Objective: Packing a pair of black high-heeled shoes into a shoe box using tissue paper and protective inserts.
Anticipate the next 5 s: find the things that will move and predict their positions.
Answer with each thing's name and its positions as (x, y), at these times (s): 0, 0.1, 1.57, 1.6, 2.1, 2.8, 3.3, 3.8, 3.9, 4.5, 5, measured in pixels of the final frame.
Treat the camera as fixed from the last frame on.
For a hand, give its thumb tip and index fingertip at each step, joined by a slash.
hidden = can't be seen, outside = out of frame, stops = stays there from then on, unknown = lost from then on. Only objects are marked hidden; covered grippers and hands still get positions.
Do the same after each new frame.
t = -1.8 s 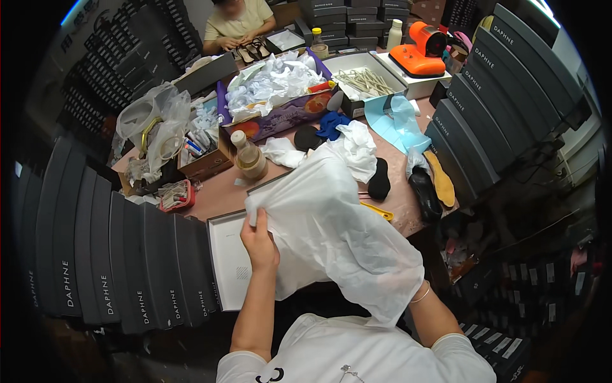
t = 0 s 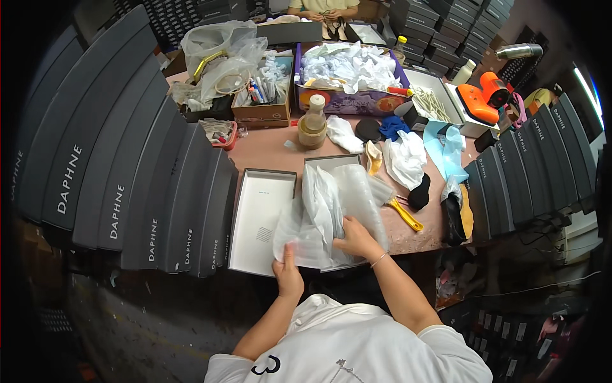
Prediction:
white dust bag: (404, 158) (404, 158) (397, 151) (393, 152) (308, 175) (304, 180) (292, 189) (317, 202) (317, 211) (307, 232) (320, 223)
black high-heeled shoe: (453, 216) (453, 216) (453, 216) (453, 216) (452, 213) (344, 222) (345, 238) (324, 203) (324, 205) (313, 218) (304, 201)
left hand: (288, 246)/(292, 240) (287, 244)/(289, 236) (353, 195)/(360, 170) (362, 184)/(374, 157) (280, 139)/(287, 127) (262, 211)/(262, 197) (298, 241)/(301, 219) (340, 298)/(356, 285) (337, 303)/(345, 283) (255, 250)/(257, 231) (287, 275)/(293, 258)
right hand: (336, 236)/(342, 223) (336, 237)/(341, 225) (406, 156)/(406, 152) (404, 158)/(405, 155) (439, 240)/(451, 217) (366, 232)/(347, 221) (375, 240)/(341, 225) (313, 236)/(324, 215) (310, 239)/(321, 217) (321, 257)/(321, 233) (297, 259)/(300, 232)

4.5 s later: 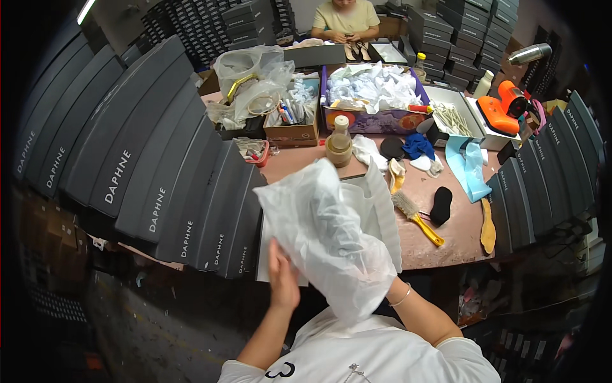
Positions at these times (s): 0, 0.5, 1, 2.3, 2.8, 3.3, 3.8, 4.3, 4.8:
white dust bag: (327, 239) (342, 229) (345, 240) (330, 223) (358, 244) (358, 244) hidden hidden hidden
black high-heeled shoe: (337, 230) (329, 213) (333, 246) hidden hidden hidden hidden hidden hidden
dark gray shoe box: (356, 225) (356, 225) (356, 225) (356, 225) (356, 225) (356, 225) (330, 231) (335, 232) (383, 261)
dark gray shoe box lid: (273, 244) (273, 244) (273, 244) (273, 244) (285, 235) (409, 216) (331, 226) (336, 229) (387, 234)
left hand: (280, 256)/(284, 240) (308, 281)/(316, 267) (294, 240)/(284, 205) (352, 256)/(344, 251) (311, 257)/(301, 259) (382, 270)/(377, 255) (312, 245)/(312, 239) (322, 261)/(306, 237) (346, 244)/(363, 246)
right hand: (342, 267)/(343, 244) (320, 267)/(324, 243) (361, 288)/(365, 242) (343, 210)/(340, 191) (385, 219)/(390, 200) (433, 228)/(416, 224) (357, 230)/(360, 232) (358, 241)/(366, 233) (433, 267)/(416, 236)

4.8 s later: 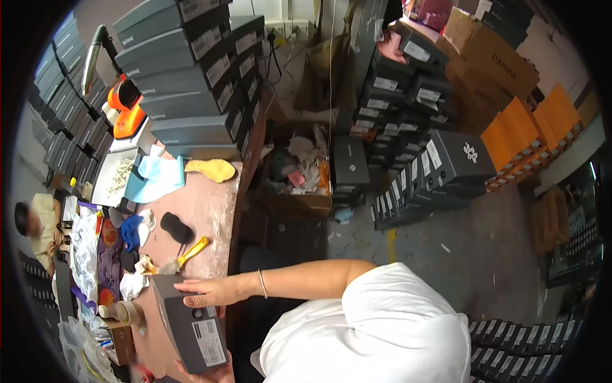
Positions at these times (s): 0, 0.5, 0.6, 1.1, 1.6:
dark gray shoe box: (195, 330) (194, 325) (195, 323) (195, 315) (190, 313)
dark gray shoe box lid: (172, 321) (174, 308) (175, 304) (174, 282) (169, 280)
left hand: (177, 362)/(188, 338) (172, 356)/(183, 335) (172, 354)/(184, 333) (168, 347)/(184, 329) (166, 338)/(181, 322)

